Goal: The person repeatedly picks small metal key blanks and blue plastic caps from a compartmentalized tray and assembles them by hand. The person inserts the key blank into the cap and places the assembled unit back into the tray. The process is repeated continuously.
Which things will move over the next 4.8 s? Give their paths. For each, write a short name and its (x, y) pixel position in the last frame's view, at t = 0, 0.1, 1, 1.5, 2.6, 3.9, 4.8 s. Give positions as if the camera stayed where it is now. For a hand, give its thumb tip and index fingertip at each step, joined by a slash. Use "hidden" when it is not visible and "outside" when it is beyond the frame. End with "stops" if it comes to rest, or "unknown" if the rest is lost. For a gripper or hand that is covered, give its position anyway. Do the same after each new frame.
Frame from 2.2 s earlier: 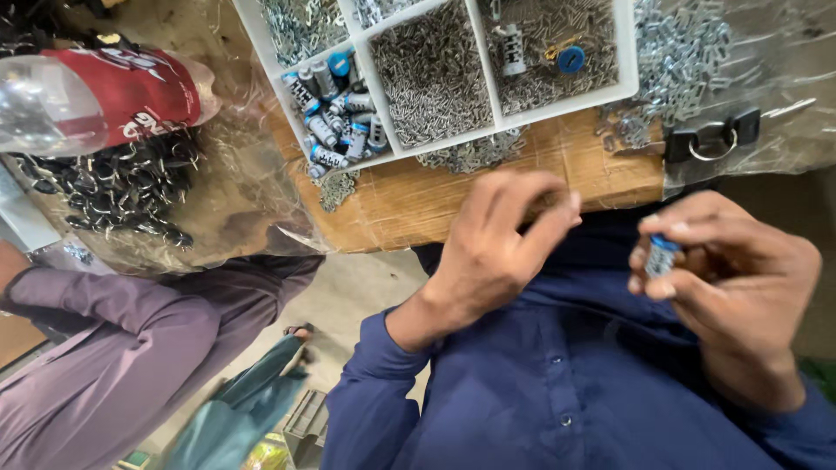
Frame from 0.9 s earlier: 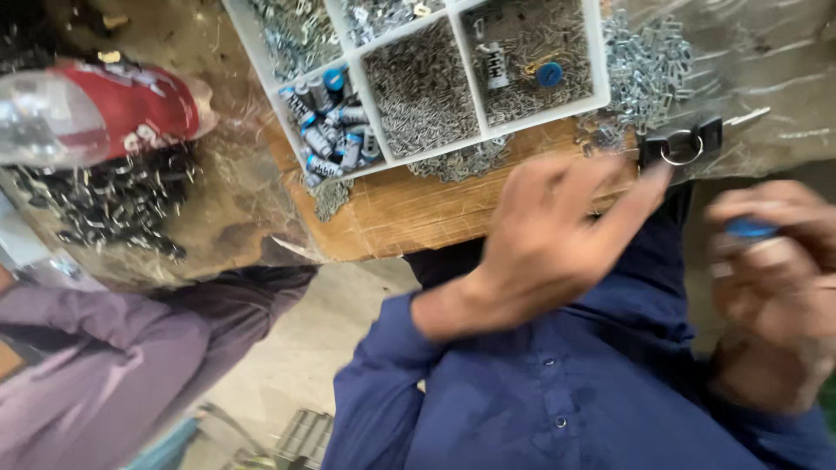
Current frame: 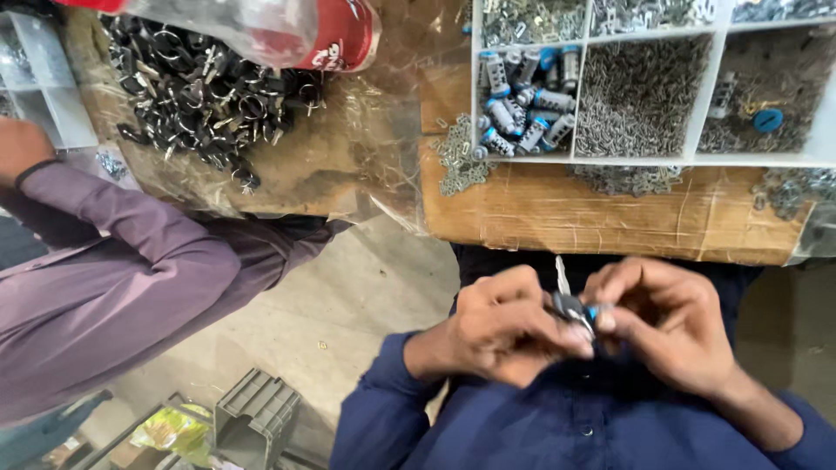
blue-capped metal lock cylinder: (594, 315) (604, 348) hidden hidden hidden hidden hidden
pair of black-headed keys on a ring: (571, 308) (589, 360) (723, 333) hidden hidden hidden hidden
blue-capped metal lock cylinder: hidden hidden hidden hidden (534, 99) (723, 78) (731, 89)
left hand: (574, 347)/(577, 340) (576, 366)/(597, 382) (569, 384)/(588, 409) (513, 63)/outside (525, 144)/(545, 103) (633, 121)/(624, 110) (643, 115)/(632, 117)
right hand: (602, 317)/(602, 305) (610, 339)/(616, 326) (667, 301)/(675, 286) (687, 198)/(708, 131) (676, 156)/(669, 122) (725, 96)/(749, 65) (753, 97)/(733, 97)

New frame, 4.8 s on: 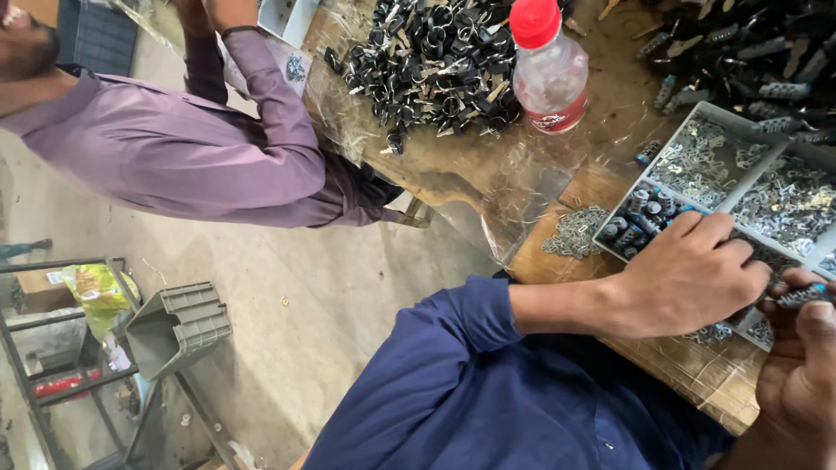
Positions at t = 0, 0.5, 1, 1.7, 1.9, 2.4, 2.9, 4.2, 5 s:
blue-capped metal lock cylinder: (803, 296) (799, 296) (802, 277) (792, 276) (787, 277) (797, 277) (786, 283) (799, 283) (791, 282)
left hand: (742, 275)/(733, 273) (741, 277)/(736, 270) (749, 258)/(767, 249) (794, 272)/(789, 259) (789, 278)/(790, 263) (782, 263)/(799, 255) (764, 279)/(789, 267) (768, 259)/(780, 246) (785, 272)/(779, 267)
right hand: (817, 311)/(802, 302) (768, 307)/(800, 285) (774, 284)/(826, 271) (774, 281)/(814, 275) (773, 285)/(808, 281) (779, 284)/(823, 281) (767, 284)/(803, 290) (776, 286)/(826, 281) (780, 285)/(821, 282)

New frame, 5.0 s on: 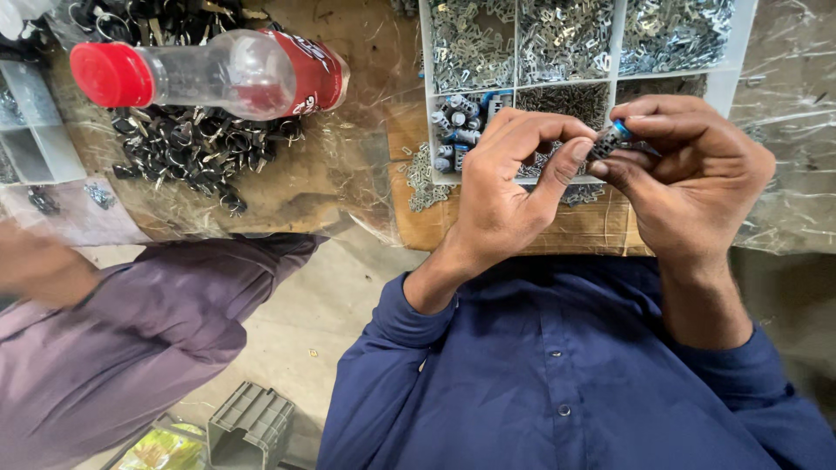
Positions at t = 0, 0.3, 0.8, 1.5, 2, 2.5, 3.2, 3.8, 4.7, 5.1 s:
blue-capped metal lock cylinder: (610, 138) (608, 142) (609, 143) (622, 127) (617, 130) (618, 132) (616, 137) (611, 138) (623, 135) (604, 153)
left hand: (587, 145)/(582, 141) (592, 156)/(587, 143) (585, 149)/(580, 137) (577, 149)/(565, 132) (580, 134)/(573, 123) (581, 136)/(576, 119) (589, 157)/(596, 135) (585, 159)/(588, 142) (592, 142)/(586, 118) (594, 161)/(587, 136)
right hand: (604, 147)/(634, 124) (597, 154)/(627, 133) (600, 154)/(627, 130) (606, 146)/(637, 116) (597, 148)/(634, 123) (598, 149)/(634, 126) (602, 146)/(634, 134) (607, 146)/(632, 131) (606, 146)/(645, 127) (606, 162)/(629, 143)

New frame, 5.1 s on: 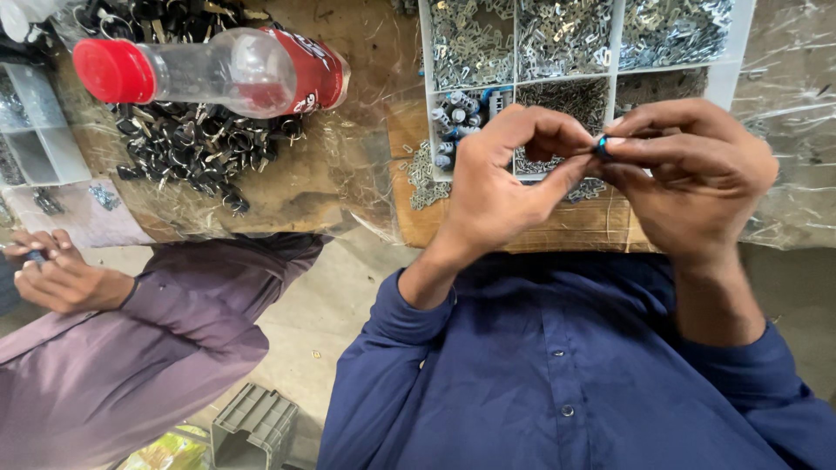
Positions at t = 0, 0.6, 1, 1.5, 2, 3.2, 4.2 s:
blue-capped metal lock cylinder: (600, 148) (625, 120) (620, 123) (608, 138) (603, 193) (723, 235) (493, 212)
clear plastic bottle with red cap and label: (229, 72) (229, 72) (229, 72) (229, 72) (229, 72) (229, 72) (246, 87)
left hand: (590, 156)/(582, 132) (578, 132)/(569, 125) (581, 139)/(581, 114) (578, 153)/(577, 133) (585, 213)/(583, 185) (728, 271)/(711, 232) (316, 93)/(179, 72)
right hand: (602, 157)/(624, 137) (601, 135)/(646, 108) (600, 140)/(643, 118) (595, 146)/(627, 135) (597, 201)/(620, 180) (706, 242)/(743, 235) (537, 197)/(558, 178)

